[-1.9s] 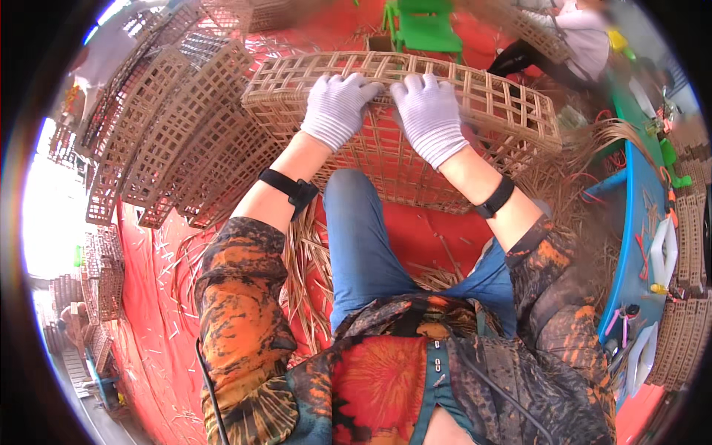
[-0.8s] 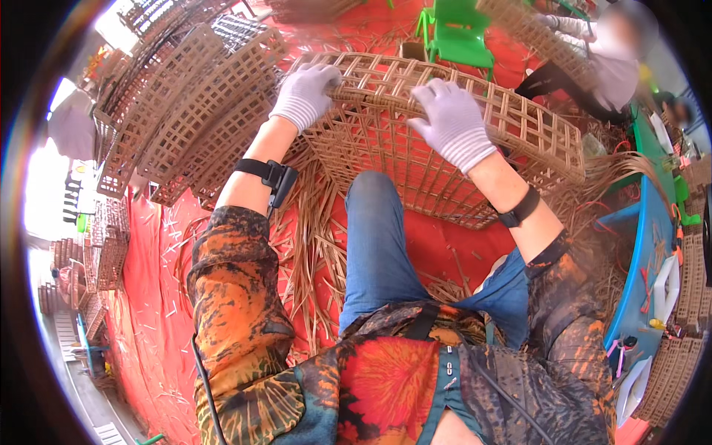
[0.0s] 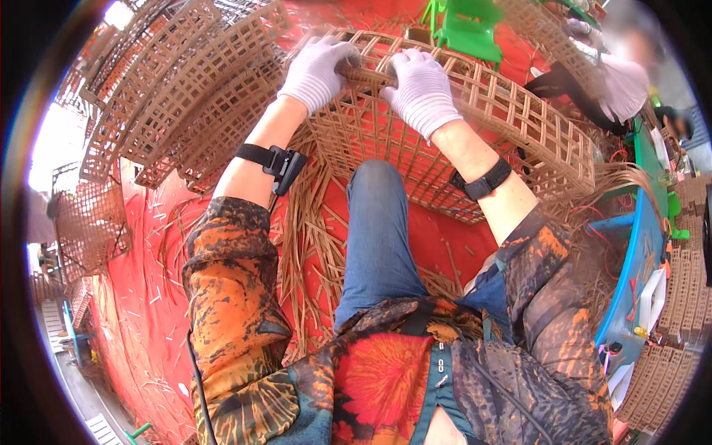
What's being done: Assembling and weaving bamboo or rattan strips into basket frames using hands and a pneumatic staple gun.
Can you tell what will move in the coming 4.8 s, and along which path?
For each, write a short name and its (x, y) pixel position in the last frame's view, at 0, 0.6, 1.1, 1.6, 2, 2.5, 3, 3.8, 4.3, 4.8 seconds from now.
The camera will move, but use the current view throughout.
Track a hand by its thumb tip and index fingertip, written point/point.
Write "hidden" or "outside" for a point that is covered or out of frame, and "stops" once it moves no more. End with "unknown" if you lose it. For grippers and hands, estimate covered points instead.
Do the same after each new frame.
woven rattan basket frame: (434, 126) (440, 122) (447, 118) (477, 153) (472, 147) (422, 111) (468, 97) (486, 140) (480, 139) (490, 141)
left hand: (339, 75)/(350, 59) (314, 82)/(321, 63) (318, 70)/(322, 61) (540, 165)/(557, 147) (517, 97)/(521, 82) outside outside (497, 123)/(519, 106) (499, 137)/(516, 122) (510, 138)/(528, 126)
right hand: (385, 89)/(394, 65) (381, 95)/(386, 73) (376, 77)/(380, 64) (566, 197)/(569, 194) (534, 203)/(537, 200) (454, 199)/(471, 184) (556, 161)/(573, 137) (538, 154)/(551, 137) (536, 156)/(549, 142) (569, 183)/(579, 162)

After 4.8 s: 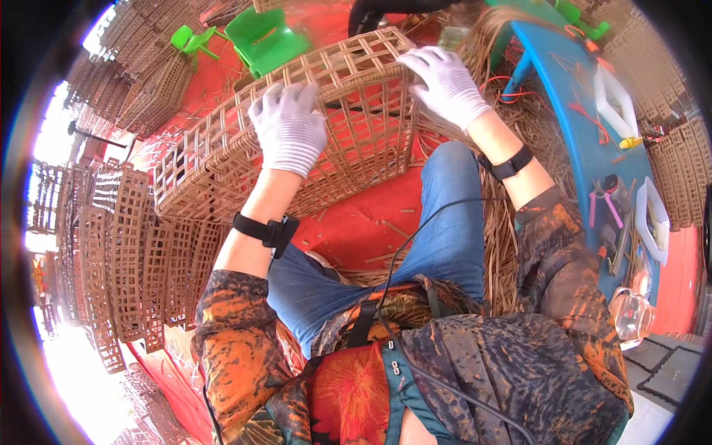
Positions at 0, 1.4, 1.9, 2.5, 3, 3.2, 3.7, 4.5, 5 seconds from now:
woven rattan basket frame: (300, 131) (288, 144) (288, 145) (283, 149) (279, 147) (285, 145) (272, 149) (279, 142) (283, 141)
left hand: (313, 112)/(314, 87) (276, 132)/(270, 103) (284, 118)/(276, 105) (243, 146)/(241, 121) (244, 143)/(242, 113) (242, 142)/(245, 113) (200, 176)/(195, 153) (203, 168)/(204, 146) (205, 165)/(202, 148)
right hand: (414, 84)/(401, 58) (297, 105)/(284, 94) (299, 101)/(297, 94) (293, 112)/(288, 92) (275, 112)/(273, 104) (283, 114)/(277, 101) (248, 147)/(233, 127) (232, 138)/(233, 128) (225, 137)/(228, 129)

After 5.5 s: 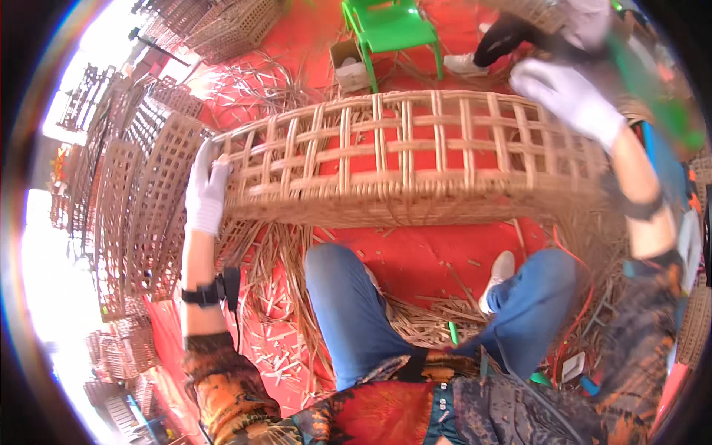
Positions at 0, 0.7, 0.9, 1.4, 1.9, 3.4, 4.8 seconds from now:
woven rattan basket frame: (400, 161) (292, 149) (237, 109) outside outside (122, 37) (137, 112)
left hand: (218, 156)/(209, 138) (200, 190)/(190, 173) (178, 207)/(180, 209) (142, 36)/(165, 31) (116, 58)/(121, 59) (92, 63)/(96, 63) (139, 131)/(145, 136)
right hand: (516, 85)/(517, 80) (433, 83)/(477, 101) outside unknown

